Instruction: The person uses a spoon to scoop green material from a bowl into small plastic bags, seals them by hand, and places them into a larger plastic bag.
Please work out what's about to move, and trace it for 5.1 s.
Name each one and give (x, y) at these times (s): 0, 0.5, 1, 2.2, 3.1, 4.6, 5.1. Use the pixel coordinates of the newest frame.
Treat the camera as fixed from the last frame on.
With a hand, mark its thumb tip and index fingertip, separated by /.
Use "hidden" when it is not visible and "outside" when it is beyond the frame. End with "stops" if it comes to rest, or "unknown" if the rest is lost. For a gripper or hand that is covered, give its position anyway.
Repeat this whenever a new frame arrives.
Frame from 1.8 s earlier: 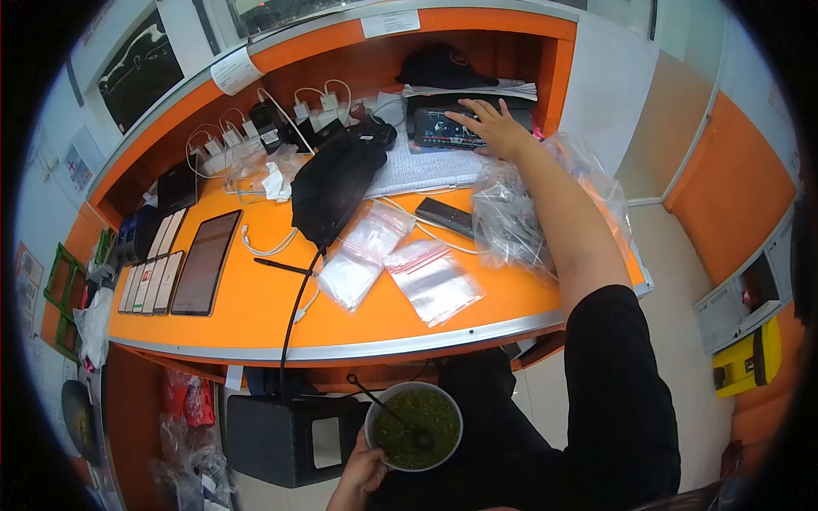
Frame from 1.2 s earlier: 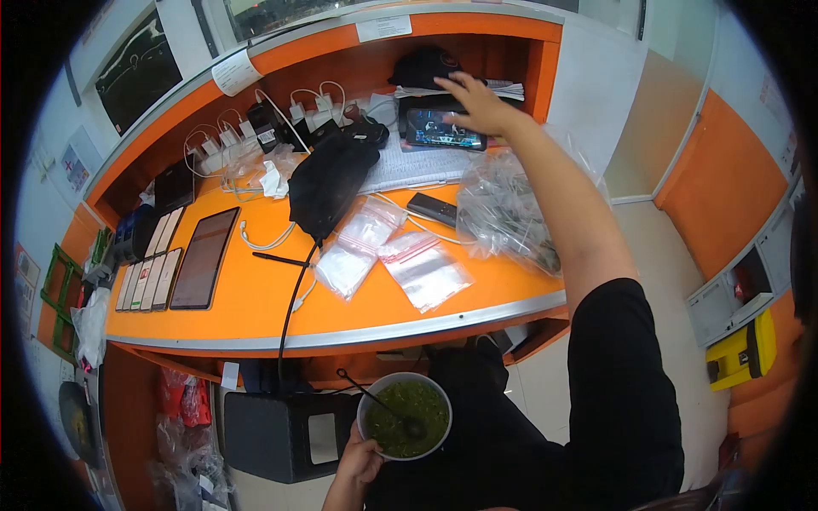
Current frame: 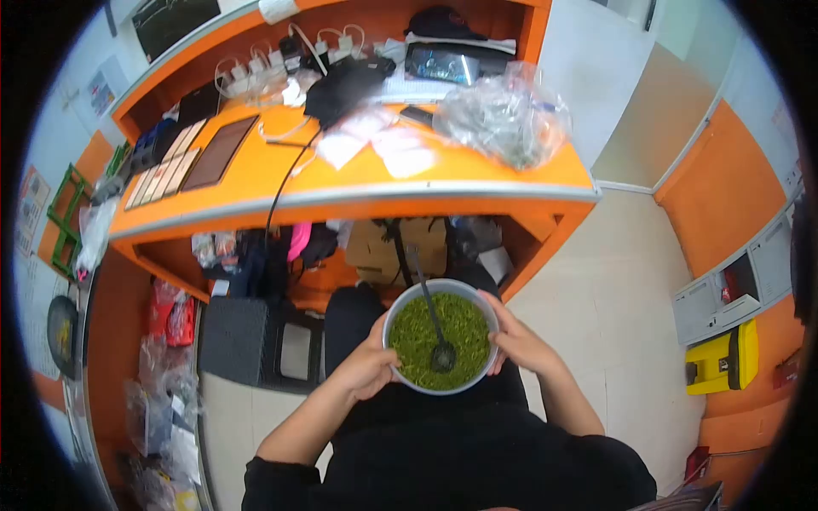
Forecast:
round plastic bowl of green material: (440, 337) (433, 297) (479, 319) (496, 315) (483, 312) stops
long black spoon: (432, 316) (415, 292) (454, 315) (476, 295) (475, 306) stops
small clear zip bag: hidden hidden hidden hidden (417, 150) (443, 224) (445, 233)
large clear plastic bag: (506, 120) (506, 120) (506, 120) (506, 120) (506, 120) (508, 113) (538, 108)
left hand: (398, 365)/(401, 310) (394, 301)/(397, 260) (446, 350)/(437, 278) (417, 358)/(434, 329) (401, 159)/(402, 150) (481, 103)/(487, 101) (594, 154)/(610, 98)
right hand: (495, 339)/(482, 294) (481, 289)/(469, 248) (530, 294)/(512, 261) (470, 242)/(465, 244) (468, 234)/(464, 204) (460, 235)/(459, 236) (460, 240)/(459, 238)

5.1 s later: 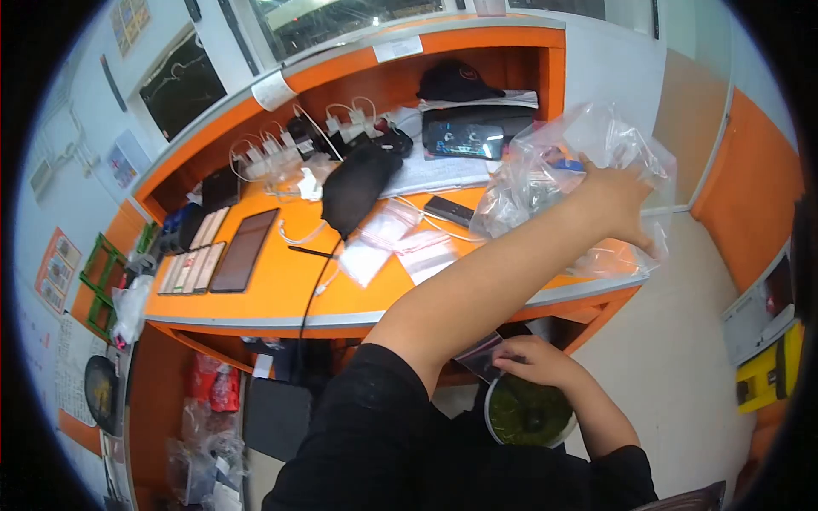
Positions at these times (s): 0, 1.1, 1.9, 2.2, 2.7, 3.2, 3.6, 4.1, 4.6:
small clear zip bag: (482, 356) (476, 353) (499, 345) (457, 368) (472, 348) (471, 363) (470, 355) (466, 368) (449, 378)
large clear plastic bag: (575, 192) (564, 213) (551, 237) stops
left hand: (642, 255)/(657, 172) (533, 251)/(521, 240) (479, 341)/(475, 302) (444, 378)/(433, 380) (480, 380)/(467, 377) (456, 380)/(449, 377) (309, 458)/outside (475, 391)/(471, 341) (467, 390)/(467, 365)
right hand: (497, 365)/(497, 359) (494, 363)/(495, 359) (507, 355)/(506, 354) (485, 378)/(486, 368) (481, 380)/(488, 377) (487, 369)/(495, 366) (488, 358)/(496, 360) (481, 362)/(485, 361) (473, 384)/(456, 380)

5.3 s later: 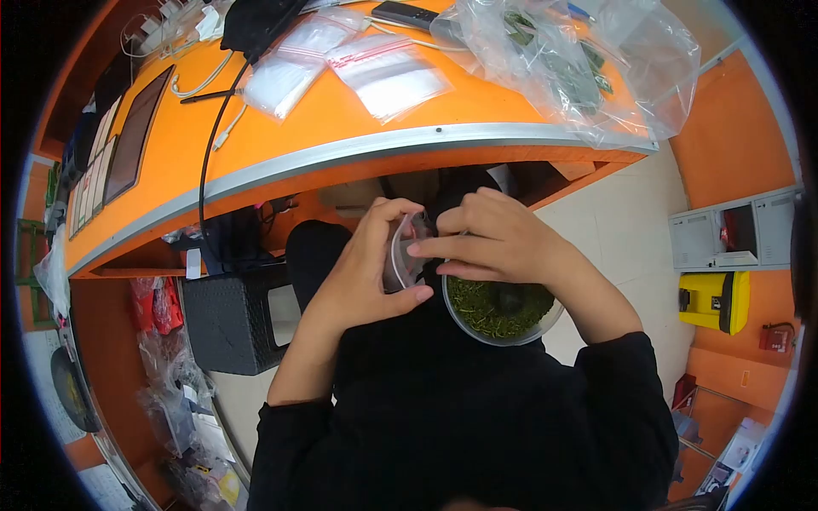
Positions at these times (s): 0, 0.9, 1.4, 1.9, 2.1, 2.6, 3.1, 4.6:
long black spoon: (501, 291) (501, 291) (501, 291) (501, 291) (478, 251) (516, 239) (517, 306) (556, 266)
small clear zip bag: (406, 253) (441, 301) (425, 261) (366, 256) (373, 242) (470, 220) (471, 224) (486, 236)
left hand: (429, 291)/(418, 209) (435, 277)/(427, 255) (453, 273)/(442, 215) (385, 239)/(358, 184) (390, 237)/(375, 194) (476, 221)/(470, 179) (478, 222)/(479, 183) (491, 230)/(500, 199)
right hand: (450, 262)/(435, 249) (472, 295)/(466, 281) (458, 266)/(437, 256) (455, 252)/(455, 230) (462, 239)/(467, 223) (510, 229)/(506, 209) (522, 321)/(528, 317) (598, 236)/(597, 210)

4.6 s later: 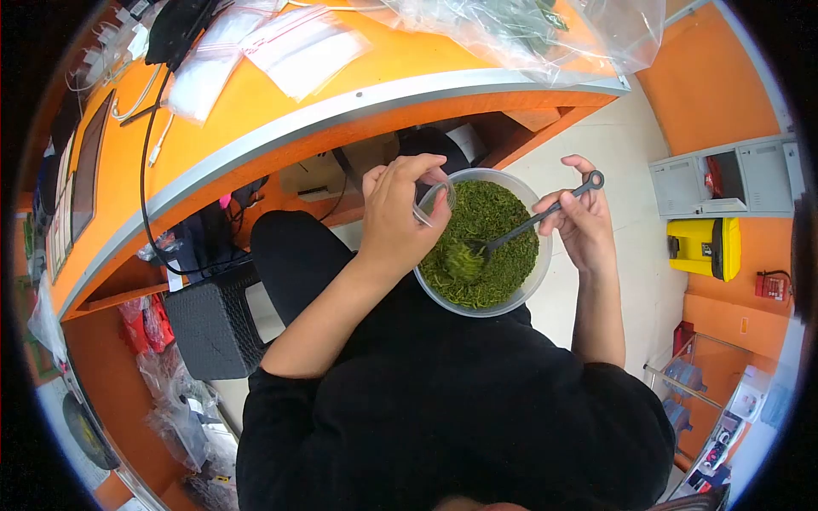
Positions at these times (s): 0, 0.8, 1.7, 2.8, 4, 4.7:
long black spoon: (527, 225) (511, 258) (526, 265) (582, 225) (589, 229) (555, 223)
small clear zip bag: (433, 203) (434, 193) (447, 197) (476, 211) (489, 217) (442, 207)
left hand: (440, 195)/(441, 160) (446, 196)/(439, 156) (457, 197)/(454, 158) (478, 214)/(493, 168) (498, 229)/(493, 155) (481, 226)/(427, 126)
right hand: (568, 189)/(564, 160) (513, 263)/(521, 237) (539, 262)/(552, 242) (631, 204)/(632, 181) (652, 257)/(669, 224) (613, 194)/(615, 175)

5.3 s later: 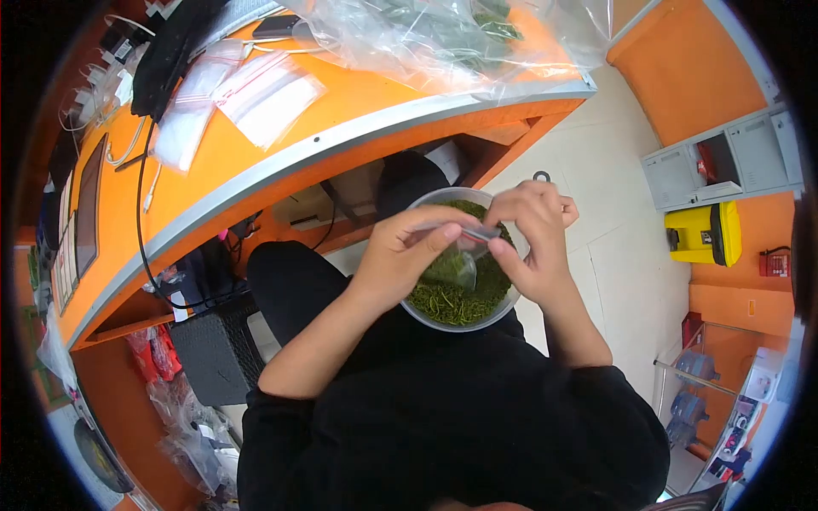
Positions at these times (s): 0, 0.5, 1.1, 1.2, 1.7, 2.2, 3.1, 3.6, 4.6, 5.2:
long black spoon: (516, 204) (508, 203) (505, 206) (503, 207) (496, 213) stops
small clear zip bag: (452, 255) (469, 244) (478, 276) (482, 280) (483, 288) hidden hidden hidden hidden hidden
small clear zip bag: hidden hidden hidden hidden hidden hidden (440, 237) (432, 256) (458, 247) (469, 249)
left hand: (459, 242)/(462, 211) (447, 236)/(457, 228) (461, 271)/(466, 265) (463, 276)/(465, 268) (467, 280)/(477, 266) (451, 275)/(441, 222) (413, 259)/(415, 211) (441, 249)/(424, 257) (465, 264)/(453, 260) (472, 277)/(458, 270)
right hand: (487, 243)/(493, 229) (502, 231)/(514, 227) (481, 275)/(495, 270) (476, 278)/(493, 273) (506, 280)/(526, 278) outside (466, 193)/(460, 208) (446, 271)/(457, 258) (468, 254)/(485, 259) (501, 257)/(512, 249)

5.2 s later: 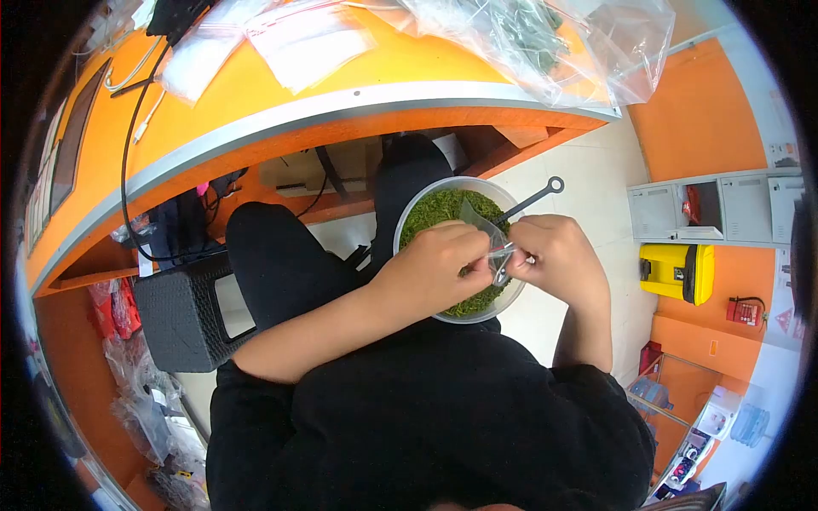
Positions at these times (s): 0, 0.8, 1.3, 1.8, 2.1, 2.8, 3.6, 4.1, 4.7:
long black spoon: (514, 211) (514, 211) (514, 211) (514, 211) (514, 211) (500, 227) (494, 284) (491, 294) (504, 248)
small clear zip bag: (487, 240) (487, 257) (491, 275) (497, 262) (499, 267) (434, 202) stops
left hand: (486, 269)/(474, 259) (513, 297)/(506, 214) (496, 267)/(495, 238) (499, 284)/(514, 239) (504, 291)/(521, 239) (443, 225)/(441, 158) (444, 224)/(432, 166) (448, 227)/(434, 169) (442, 224)/(425, 172)
right hand: (516, 253)/(529, 247) (509, 263)/(503, 258) (511, 281)/(509, 267) (512, 284)/(501, 273) (522, 282)/(512, 271) (551, 199)/(552, 162) (494, 324)/(496, 320) (515, 321)/(503, 311) (555, 225)/(537, 208)

